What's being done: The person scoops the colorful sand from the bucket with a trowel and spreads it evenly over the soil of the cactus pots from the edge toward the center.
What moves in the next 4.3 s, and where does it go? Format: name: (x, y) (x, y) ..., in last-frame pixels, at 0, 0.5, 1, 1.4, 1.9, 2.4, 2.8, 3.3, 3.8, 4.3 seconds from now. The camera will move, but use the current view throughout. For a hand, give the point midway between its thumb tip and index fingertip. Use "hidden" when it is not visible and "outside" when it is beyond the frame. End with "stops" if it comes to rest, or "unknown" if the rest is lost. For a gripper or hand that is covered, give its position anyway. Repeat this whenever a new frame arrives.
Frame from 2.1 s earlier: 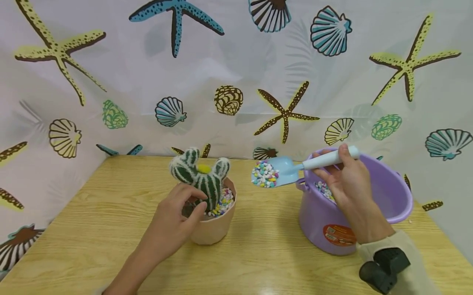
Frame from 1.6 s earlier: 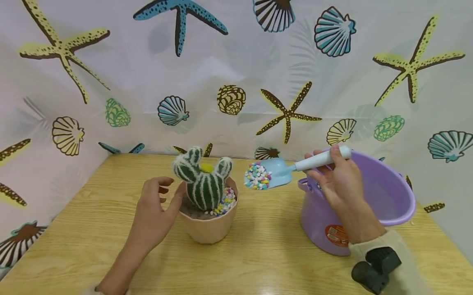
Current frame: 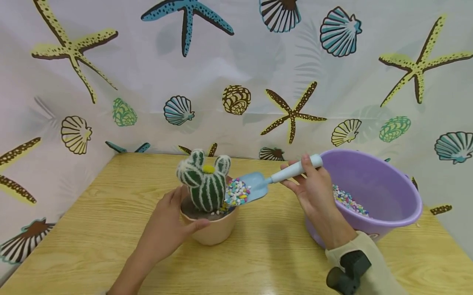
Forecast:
left hand: (190, 195) (186, 195) (189, 201) (186, 208) (187, 210) (185, 204) (188, 200) (186, 198) (191, 195) (185, 198)

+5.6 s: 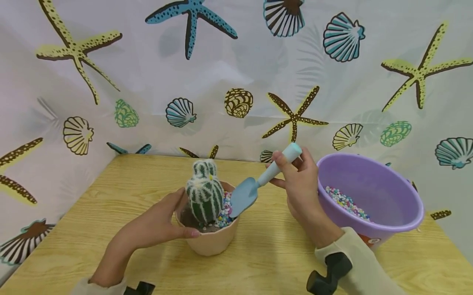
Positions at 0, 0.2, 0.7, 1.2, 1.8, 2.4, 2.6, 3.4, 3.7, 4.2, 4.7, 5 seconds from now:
light blue plastic trowel: (260, 181) (267, 176) (259, 178) (267, 175) (270, 178) (282, 176) (289, 175) (314, 170) (320, 169) (337, 164) (366, 162) (378, 166)
right hand: (263, 152) (267, 147) (261, 150) (267, 148) (276, 148) (292, 146) (298, 145) (324, 141) (330, 140) (352, 137) (383, 136) (393, 139)

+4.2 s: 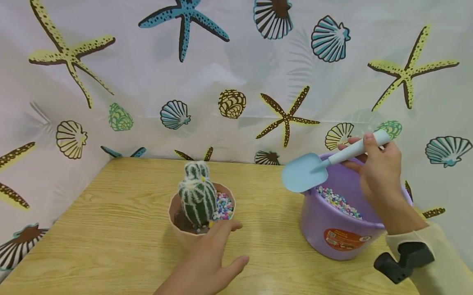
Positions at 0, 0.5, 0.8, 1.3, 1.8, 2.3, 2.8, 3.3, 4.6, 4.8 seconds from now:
light blue plastic trowel: (328, 161) (355, 158) (366, 162) (374, 172) (376, 178) (370, 179) (368, 179) (361, 176) (349, 177) (351, 176)
left hand: (235, 230) (256, 218) (266, 209) (281, 196) (292, 188) (297, 182) (303, 178) stops
right hand: (341, 134) (370, 133) (379, 136) (375, 144) (359, 150) (358, 154) (355, 155) (345, 149) (344, 147) (349, 147)

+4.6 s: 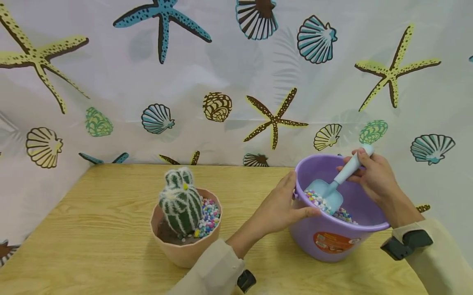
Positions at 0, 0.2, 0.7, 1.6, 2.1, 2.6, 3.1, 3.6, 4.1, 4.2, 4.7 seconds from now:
light blue plastic trowel: (337, 181) (339, 180) (344, 177) (345, 178) (343, 179) (346, 176) (352, 177) (354, 175) (356, 176) (356, 175) (351, 174)
left hand: (289, 183) (290, 184) (290, 183) (290, 183) (289, 183) (289, 184) (278, 187) (269, 189) (258, 191) (257, 191) (249, 194)
right hand: (331, 150) (337, 150) (345, 151) (343, 151) (341, 152) (346, 150) (357, 153) (365, 156) (370, 159) (369, 158) (365, 157)

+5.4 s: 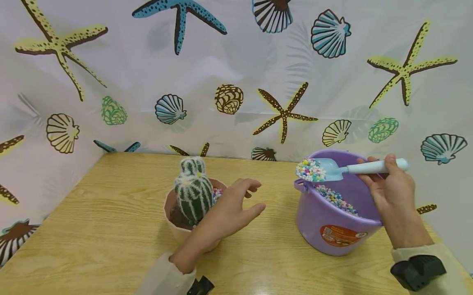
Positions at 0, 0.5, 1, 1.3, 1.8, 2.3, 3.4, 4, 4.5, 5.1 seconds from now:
light blue plastic trowel: (347, 170) (336, 170) (323, 169) (313, 170) (298, 171) (285, 172) (266, 181) (261, 184) (259, 189) (258, 191)
left hand: (248, 189) (241, 193) (234, 197) (228, 202) (213, 217) (186, 218) (173, 198) (179, 201) stops
right hand: (362, 153) (353, 152) (340, 150) (331, 150) (313, 150) (301, 151) (279, 157) (275, 160) (272, 162) (269, 163)

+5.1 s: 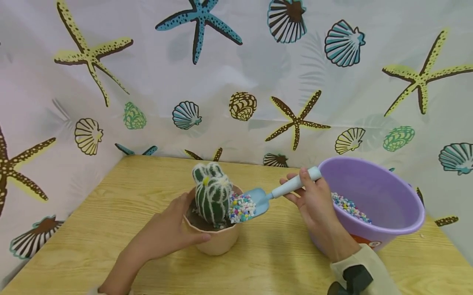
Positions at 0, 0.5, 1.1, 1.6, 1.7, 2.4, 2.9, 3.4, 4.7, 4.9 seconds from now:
light blue plastic trowel: (271, 195) (269, 193) (273, 190) (275, 188) (276, 188) (280, 187) (279, 184) (273, 182) (268, 178) (273, 178)
right hand: (281, 168) (277, 166) (282, 165) (285, 164) (285, 163) (287, 160) (284, 157) (276, 157) (269, 155) (276, 154)

